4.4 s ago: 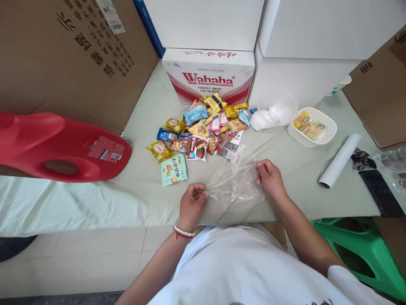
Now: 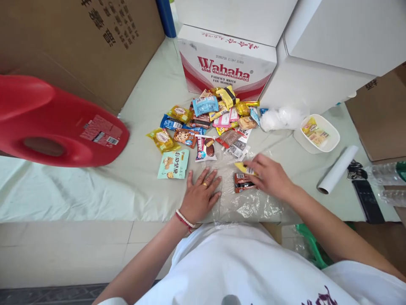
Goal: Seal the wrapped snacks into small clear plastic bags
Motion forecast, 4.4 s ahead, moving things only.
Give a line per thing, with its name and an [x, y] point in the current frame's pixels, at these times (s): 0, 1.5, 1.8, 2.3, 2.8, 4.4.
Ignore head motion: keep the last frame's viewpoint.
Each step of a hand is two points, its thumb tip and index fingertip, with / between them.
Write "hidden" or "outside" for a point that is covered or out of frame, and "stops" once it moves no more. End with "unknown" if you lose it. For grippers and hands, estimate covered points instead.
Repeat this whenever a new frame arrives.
clear plastic wrap sheet: [249, 199] [232, 178] [229, 179] [248, 175] [235, 185] [244, 174]
yellow snack packet: [245, 169] [246, 182] [246, 182] [247, 181] [244, 181] [244, 173]
left hand: [219, 193]/[223, 179] [211, 178]/[203, 171] [206, 188]/[209, 175] [239, 192]/[252, 183] [208, 175]/[210, 167] [233, 174]/[234, 175]
right hand: [248, 173]/[242, 165] [265, 168]/[260, 168] [244, 156]/[238, 147] [244, 162]/[244, 164] [252, 194]/[238, 191] [232, 194]/[232, 179]

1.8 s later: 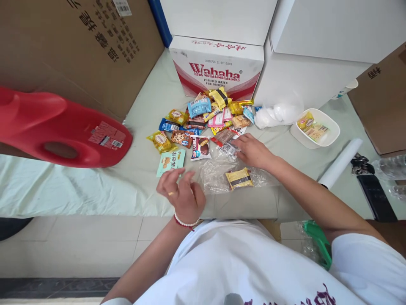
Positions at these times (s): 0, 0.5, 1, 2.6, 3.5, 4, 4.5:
clear plastic wrap sheet: [222, 175] [240, 171] [227, 182] [235, 170] hidden hidden hidden
yellow snack packet: [239, 179] [240, 177] [238, 178] [236, 169] hidden hidden hidden
clear plastic bowl: [284, 108] [284, 108] [284, 108] [284, 108] [284, 108] [284, 108] [321, 99]
left hand: [196, 184]/[197, 170] [233, 188]/[246, 179] [201, 172]/[204, 164] [225, 171]/[226, 171] [196, 185]/[197, 185] unknown
right hand: [237, 154]/[231, 145] [236, 158]/[237, 161] [245, 190]/[232, 187] [225, 190]/[225, 176] unknown

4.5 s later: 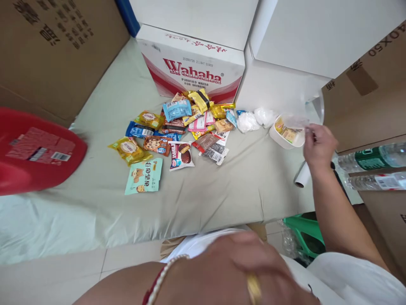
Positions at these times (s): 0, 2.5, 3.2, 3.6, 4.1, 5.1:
clear plastic bowl: [298, 108] [48, 210] stops
clear plastic wrap sheet: hidden [255, 150] [234, 191] [222, 197] [239, 178] [232, 175]
left hand: [274, 294]/[271, 291] [199, 211]/[200, 208] [217, 188]/[214, 191] [222, 192]/[217, 192] [240, 207]/[230, 191] [228, 192]/[229, 192]
right hand: [307, 131]/[303, 128] [262, 150]/[263, 150] [253, 176]/[253, 179] [224, 192]/[222, 192] [239, 171]/[241, 171] [244, 178]/[244, 180]

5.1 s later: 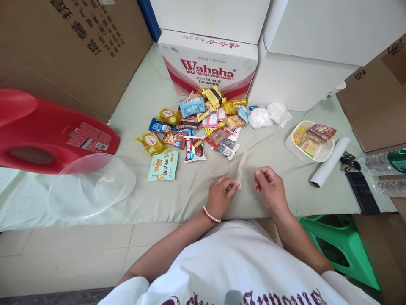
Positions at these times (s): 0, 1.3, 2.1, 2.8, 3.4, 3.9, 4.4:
clear plastic wrap sheet: [241, 169] [236, 182] [242, 188] [245, 185] [252, 189] [240, 185] [224, 181]
left hand: [237, 185]/[237, 186] [217, 185]/[216, 186] [225, 186]/[224, 190] [207, 180]/[201, 182] [244, 186]/[241, 187] [234, 176]/[232, 182] [190, 175]/[186, 178]
right hand: [252, 172]/[252, 174] [239, 177]/[241, 178] [259, 188]/[260, 185] [267, 191]/[268, 196] [253, 182]/[251, 183] [240, 175]/[241, 171] [257, 165]/[259, 170]

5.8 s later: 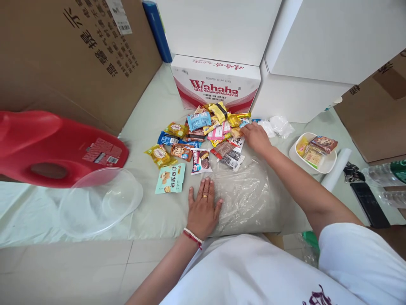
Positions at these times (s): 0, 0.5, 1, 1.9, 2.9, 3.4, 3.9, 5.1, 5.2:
clear plastic wrap sheet: [244, 193] [245, 195] [246, 202] [240, 199] [235, 201] [237, 187] [242, 179] stops
orange snack packet: [237, 132] [236, 131] [229, 187] [232, 184] hidden hidden hidden hidden hidden
blue snack packet: [245, 123] [245, 123] [245, 123] [254, 135] [231, 185] stops
left hand: [219, 198]/[214, 181] [220, 199]/[215, 182] [221, 199]/[215, 182] [207, 203]/[207, 187] [201, 214]/[206, 215] [221, 227]/[222, 201] [203, 183]/[208, 173] [228, 187]/[234, 179] [228, 186]/[233, 179]
right hand: [244, 133]/[241, 132] [239, 134]/[234, 129] [228, 190]/[223, 182] [257, 134]/[259, 135] [256, 223]/[254, 223] [246, 173]/[251, 175] [246, 158]/[243, 158] [225, 157]/[224, 160] [224, 158]/[223, 159]

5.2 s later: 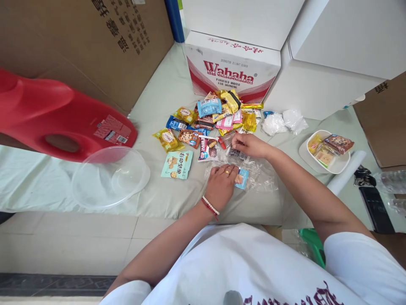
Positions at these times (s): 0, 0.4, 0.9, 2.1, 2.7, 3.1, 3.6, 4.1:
clear plastic wrap sheet: [250, 172] [249, 173] [250, 174] [252, 177] [253, 181] [256, 185] [251, 186] [235, 177]
left hand: [234, 176]/[239, 170] [235, 175]/[239, 171] [236, 175]/[237, 172] [233, 179]/[235, 181] [239, 193]/[243, 173] [239, 192]/[244, 173] [244, 195]/[249, 179] [226, 189]/[232, 177]
right hand: [232, 149]/[230, 150] [228, 152]/[229, 152] [238, 159]/[238, 156] [235, 186]/[225, 184] [262, 178]/[266, 159] [274, 203]/[263, 203] [264, 190]/[261, 187] [240, 177]/[236, 180]

